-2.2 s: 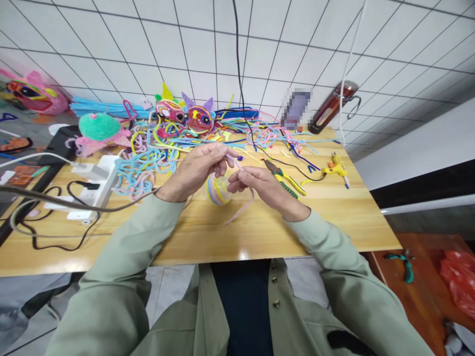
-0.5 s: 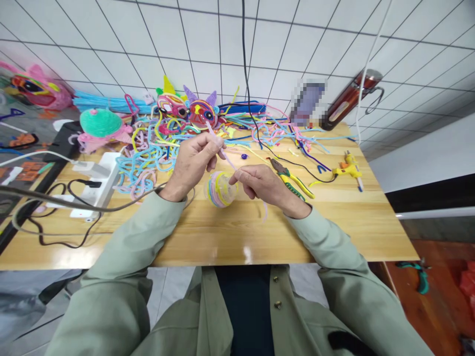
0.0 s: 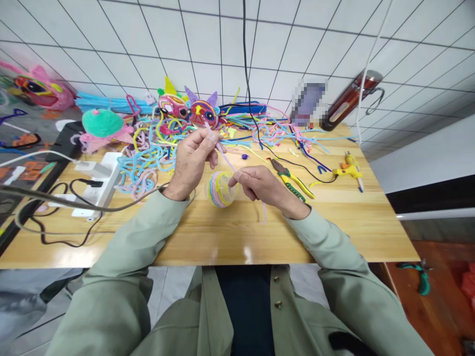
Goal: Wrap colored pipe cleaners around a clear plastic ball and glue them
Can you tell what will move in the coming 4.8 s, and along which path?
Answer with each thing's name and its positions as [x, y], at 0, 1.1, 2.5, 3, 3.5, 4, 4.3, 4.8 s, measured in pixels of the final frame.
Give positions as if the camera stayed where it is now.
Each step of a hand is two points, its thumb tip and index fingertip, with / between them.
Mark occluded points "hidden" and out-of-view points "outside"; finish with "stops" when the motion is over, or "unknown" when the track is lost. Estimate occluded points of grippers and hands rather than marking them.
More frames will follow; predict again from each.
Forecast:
pale pink pipe cleaner: [233, 169] [227, 159] [214, 143] [211, 139] [206, 134] [204, 134] [204, 128] [202, 130]
left hand: [220, 133]/[220, 143] [217, 131]/[219, 146] [232, 143]/[230, 153] [237, 145]/[231, 161] [221, 133]/[220, 148] [217, 128]/[216, 149] [224, 133]/[222, 150] [216, 129]/[216, 143]
right hand: [233, 173]/[230, 188] [236, 170]/[231, 182] [237, 167]/[231, 178] [237, 166]/[234, 176] [238, 167]/[240, 179] [233, 174]/[234, 180] [237, 172]/[239, 181] [245, 162]/[242, 157]

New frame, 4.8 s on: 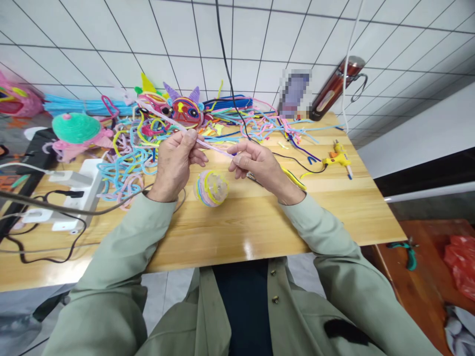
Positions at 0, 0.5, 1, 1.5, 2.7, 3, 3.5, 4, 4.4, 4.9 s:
pale pink pipe cleaner: [182, 129] [180, 123] [190, 135] [189, 137] [191, 135] [192, 135] [192, 138] [204, 137] [214, 153] [212, 153]
left hand: [197, 126]/[200, 141] [211, 136]/[209, 150] [214, 142]/[210, 149] [215, 140]/[213, 149] [208, 126]/[208, 145] [206, 124]/[206, 143] [202, 126]/[203, 140] [196, 122]/[195, 138] [219, 145]/[216, 157] [225, 151]/[221, 162]
right hand: [231, 159]/[228, 154] [240, 159]/[239, 165] [232, 151]/[229, 148] [236, 150]/[226, 148] [244, 146]/[228, 152] [252, 140]/[233, 149] [260, 129]/[242, 141] [267, 125]/[250, 140] [268, 124]/[247, 146] [230, 164]/[229, 177]

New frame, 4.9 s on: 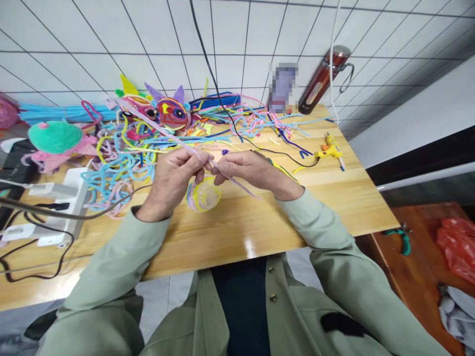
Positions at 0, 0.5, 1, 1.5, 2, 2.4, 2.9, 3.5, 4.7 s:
pale pink pipe cleaner: [197, 154] [210, 162] [210, 161] [211, 160] [213, 160] [242, 161] [252, 165] [254, 178] [252, 185]
clear plastic ball wrapped in colored pipe cleaners: [203, 193] [203, 193] [203, 193] [203, 193] [203, 193] [203, 193] [215, 189] stops
left hand: [210, 152]/[208, 163] [208, 149]/[209, 159] [204, 146]/[206, 154] [204, 146]/[203, 155] [211, 149]/[210, 164] [200, 178]/[188, 161] [223, 197]/[209, 169] [225, 199]/[210, 172] [220, 197]/[211, 169]
right hand: [216, 165]/[218, 178] [222, 166]/[227, 179] [213, 175]/[221, 185] [216, 176]/[216, 174] [218, 171]/[217, 170] [245, 169]/[242, 168] [251, 167]/[249, 168] [246, 177]/[242, 178] [240, 183]/[234, 184]

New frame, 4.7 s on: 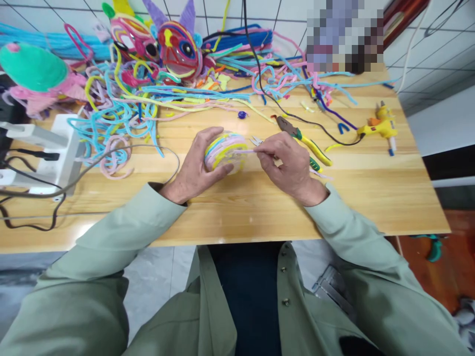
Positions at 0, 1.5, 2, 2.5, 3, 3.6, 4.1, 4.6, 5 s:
pale pink pipe cleaner: [275, 155] [270, 181] stops
yellow hot glue gun: [381, 128] [381, 128] [389, 118] [396, 110] [344, 98] [286, 138] [281, 144] [287, 144] [290, 143]
right hand: [260, 152]/[252, 153] [331, 139]/[323, 140] unknown

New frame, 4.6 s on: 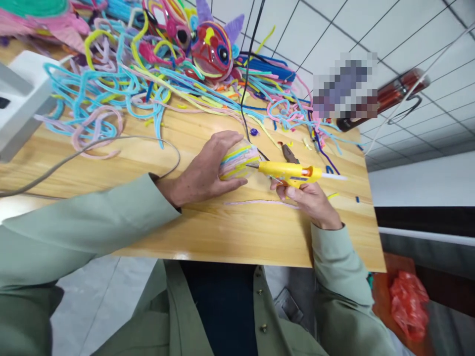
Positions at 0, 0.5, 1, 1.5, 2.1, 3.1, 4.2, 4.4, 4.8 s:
yellow hot glue gun: [291, 172] [291, 171] [290, 171] [290, 172] [287, 172] [292, 168] [297, 154] [316, 150] [368, 176]
right hand: [285, 191]/[275, 187] [285, 190]/[278, 189] [283, 189]/[276, 189] [282, 189]/[276, 189] [278, 188]/[272, 188] [285, 186]/[276, 186] [294, 164]/[283, 165] [316, 154]/[304, 157] [361, 169]/[363, 175]

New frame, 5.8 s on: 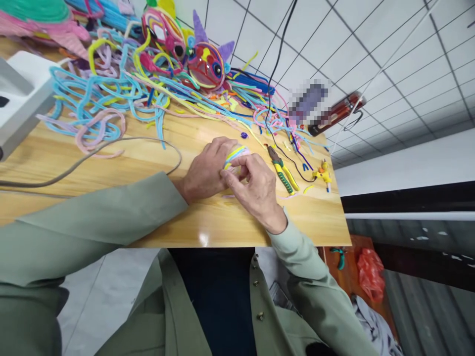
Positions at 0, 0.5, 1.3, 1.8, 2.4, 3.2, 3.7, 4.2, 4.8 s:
clear plastic ball wrapped in colored pipe cleaners: [236, 161] [237, 162] [237, 162] [239, 162] [238, 163] [239, 162] [230, 151] stops
left hand: [244, 170]/[239, 145] [241, 176]/[241, 144] [239, 180]/[245, 145] [239, 179]/[246, 147] [244, 181]/[245, 147] [244, 170]/[242, 146] [224, 130]/[237, 140] [228, 135]/[239, 140] [231, 135]/[238, 141]
right hand: [223, 169]/[230, 169] [236, 165]/[240, 172] [240, 164]/[247, 164] [239, 162]/[255, 154] [241, 163]/[255, 143] [243, 161]/[249, 147] [240, 165]/[250, 144] [234, 165]/[246, 144] [243, 165]/[249, 142]

